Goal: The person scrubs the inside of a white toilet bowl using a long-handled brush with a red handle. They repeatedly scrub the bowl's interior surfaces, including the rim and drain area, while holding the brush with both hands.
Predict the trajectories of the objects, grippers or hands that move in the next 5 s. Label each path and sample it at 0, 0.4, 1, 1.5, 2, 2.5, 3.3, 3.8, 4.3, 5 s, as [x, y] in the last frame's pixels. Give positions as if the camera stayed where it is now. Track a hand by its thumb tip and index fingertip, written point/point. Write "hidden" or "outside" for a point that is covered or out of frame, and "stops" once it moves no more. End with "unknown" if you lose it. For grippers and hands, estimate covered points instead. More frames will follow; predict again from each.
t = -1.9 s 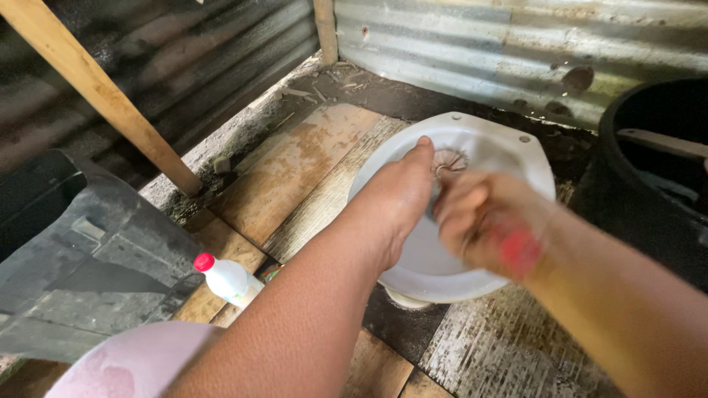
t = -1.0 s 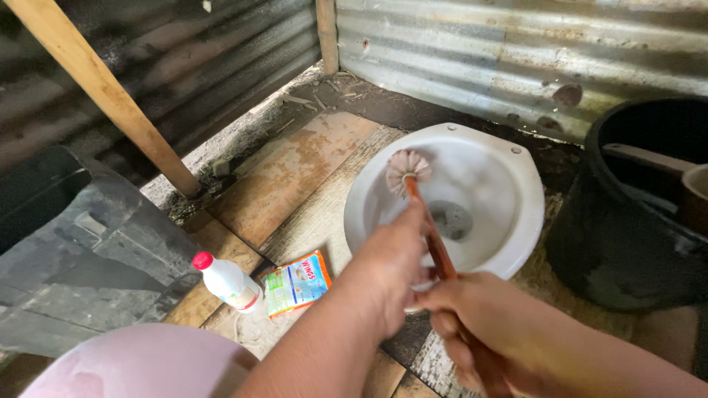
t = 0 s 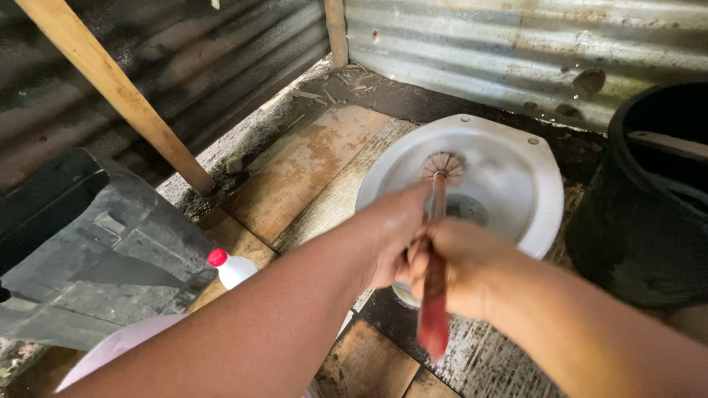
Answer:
long red-handled toilet brush: [436, 238] [489, 177] [470, 188] [469, 184] [464, 188] [458, 199] [443, 222] [431, 226] [423, 228] [449, 207]
left hand: [424, 182]/[441, 229] [389, 158]/[395, 185] [392, 137]/[408, 170] [411, 143]/[438, 175] [406, 145]/[428, 173] [389, 136]/[407, 166] [371, 142]/[391, 167] [380, 148]/[404, 173] [376, 145]/[402, 171] [383, 147]/[407, 176]
right hand: [418, 233]/[407, 241] [485, 166]/[473, 154] [455, 162]/[463, 161] [468, 161]/[470, 157] [448, 168]/[450, 166] [441, 169]/[434, 171] [408, 201]/[411, 201] [406, 210]/[401, 212] [395, 220]/[400, 216] [421, 188]/[423, 189]

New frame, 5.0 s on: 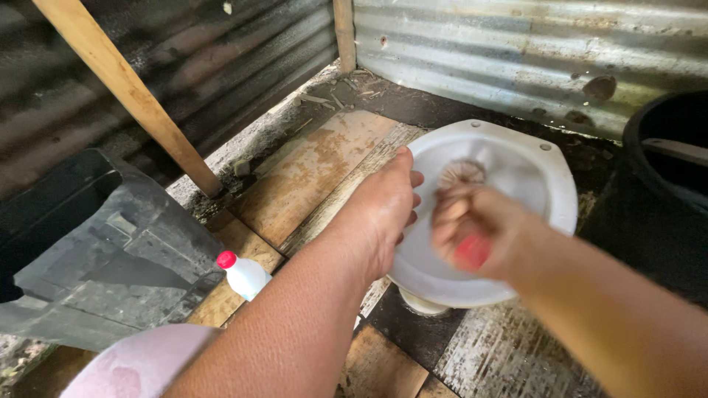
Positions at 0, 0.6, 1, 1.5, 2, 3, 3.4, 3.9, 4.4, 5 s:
long red-handled toilet brush: [466, 212] [491, 202] [504, 180] [512, 170] [498, 182] [448, 219] [463, 205] [466, 211] [455, 214] [458, 189]
left hand: [402, 151]/[423, 180] [416, 157]/[434, 186] [418, 157]/[437, 184] [423, 154]/[442, 183] [427, 148]/[443, 181] [474, 176]/[482, 212] [481, 181]/[487, 196] [496, 189]/[493, 199] [483, 191]/[493, 194] [478, 172]/[491, 189]
right hand: [438, 193]/[440, 193] [469, 175]/[475, 173] [498, 164]/[492, 154] [514, 159]/[520, 147] [473, 159]/[497, 156] [464, 194]/[459, 259] [506, 243]/[511, 248] [545, 242]/[550, 244] [525, 247]/[522, 234] [541, 244]/[536, 232]

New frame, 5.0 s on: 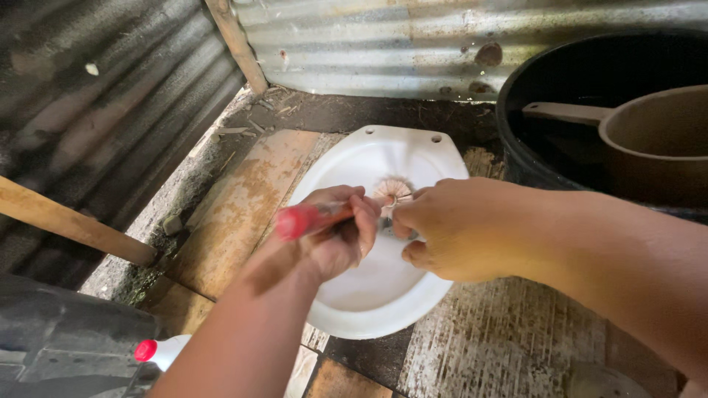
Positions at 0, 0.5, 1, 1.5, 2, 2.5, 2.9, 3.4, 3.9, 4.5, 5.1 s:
long red-handled toilet brush: [344, 210] [347, 207] [343, 207] [346, 213] [338, 211] [341, 213] [300, 218] [298, 217] [257, 234] [263, 280] [263, 280]
left hand: [358, 189]/[377, 200] [366, 187]/[374, 198] [356, 185]/[367, 195] [361, 190]/[372, 194] [356, 187]/[371, 195] [355, 185]/[361, 194] [312, 191]/[319, 203] [309, 189]/[318, 202] [248, 222]/[275, 227] [261, 258]/[269, 269] [278, 248]/[281, 257]
right hand: [411, 259]/[415, 241] [407, 243]/[403, 220] [374, 216]/[346, 154] [375, 211]/[345, 155] [376, 226]/[352, 178] [363, 216]/[340, 166] [380, 213]/[337, 153] [377, 216]/[335, 151] [361, 236]/[309, 164] [346, 256]/[287, 182] [351, 262]/[295, 201]

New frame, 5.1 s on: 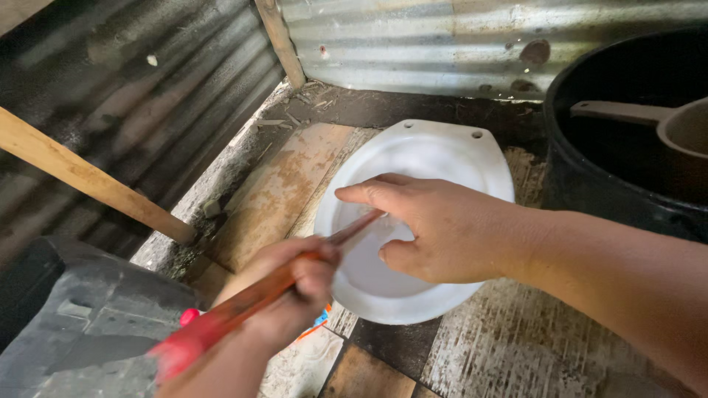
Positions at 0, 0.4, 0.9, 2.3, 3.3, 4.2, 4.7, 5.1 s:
long red-handled toilet brush: [304, 265] [318, 240] [359, 244] [324, 293] [311, 234] [298, 236] [292, 266] [294, 225]
left hand: [319, 237]/[322, 245] [318, 223]/[327, 230] [365, 222]/[375, 228] [293, 328]/[339, 298] [347, 232]/[356, 216] [326, 239]/[339, 224] [297, 284]/[319, 255] [329, 232]/[345, 216]
right hand: [392, 252]/[341, 192] [403, 235]/[357, 178] [422, 226]/[388, 168] [416, 240]/[384, 189] [414, 237]/[376, 183] [420, 231]/[385, 170] [428, 233]/[391, 161] [423, 235]/[388, 170]

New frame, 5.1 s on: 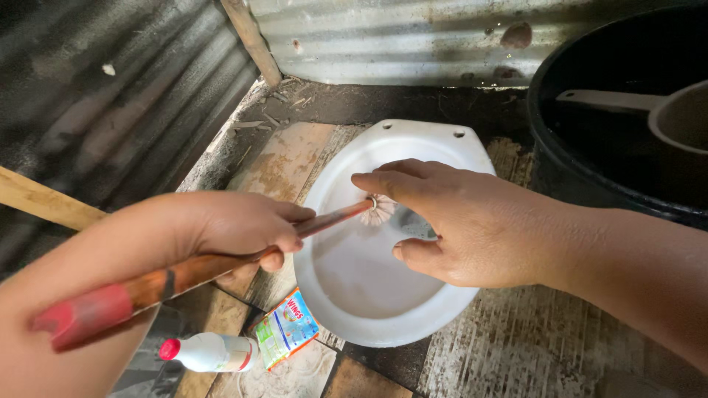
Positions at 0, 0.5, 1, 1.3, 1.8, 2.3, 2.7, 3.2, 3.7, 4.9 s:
long red-handled toilet brush: [265, 244] [294, 267] [307, 251] [306, 241] [306, 240] [307, 235] [353, 290] [277, 313] [275, 339] [272, 305]
left hand: [303, 251]/[324, 228] [324, 259]/[324, 267] [331, 231]/[341, 232] [342, 223]/[348, 226] [337, 219]/[345, 224] [335, 214]/[343, 216] [390, 272]/[394, 258] [299, 326]/[317, 298] [279, 362]/[302, 329] [297, 306]/[312, 281]
right hand: [405, 253]/[362, 181] [409, 245]/[362, 182] [414, 230]/[376, 170] [421, 226]/[385, 165] [417, 223]/[386, 163] [405, 246]/[375, 153] [417, 264]/[373, 186] [397, 262]/[379, 204] [404, 269]/[389, 216] [377, 285]/[361, 227]

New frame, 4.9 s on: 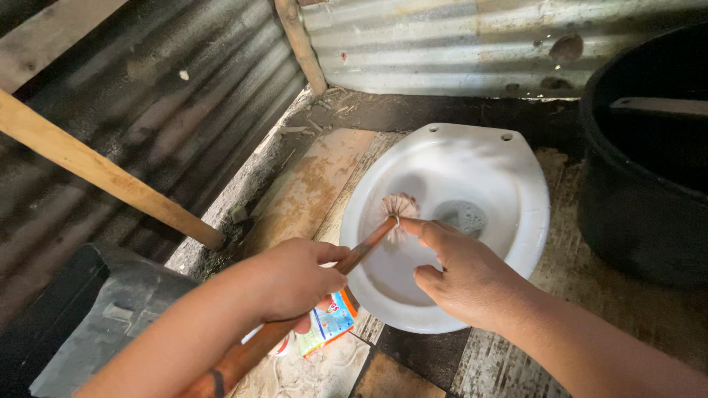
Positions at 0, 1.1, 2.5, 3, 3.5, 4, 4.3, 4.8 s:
long red-handled toilet brush: [321, 283] [386, 285] [410, 277] [412, 279] [413, 270] [407, 276] [414, 258] [404, 270]
left hand: [345, 284]/[356, 266] [374, 249]/[389, 269] [369, 222]/[386, 220] [371, 222]/[384, 231] [369, 221]/[391, 225] [372, 219]/[391, 223] [374, 216]/[395, 222] [356, 215]/[382, 222]
right hand: [418, 271]/[403, 219] [382, 287]/[385, 286] [384, 279]/[396, 271] [388, 288]/[397, 283] [389, 271]/[388, 264] [379, 282]/[389, 279] [405, 263]/[410, 261] [404, 273]/[401, 268]

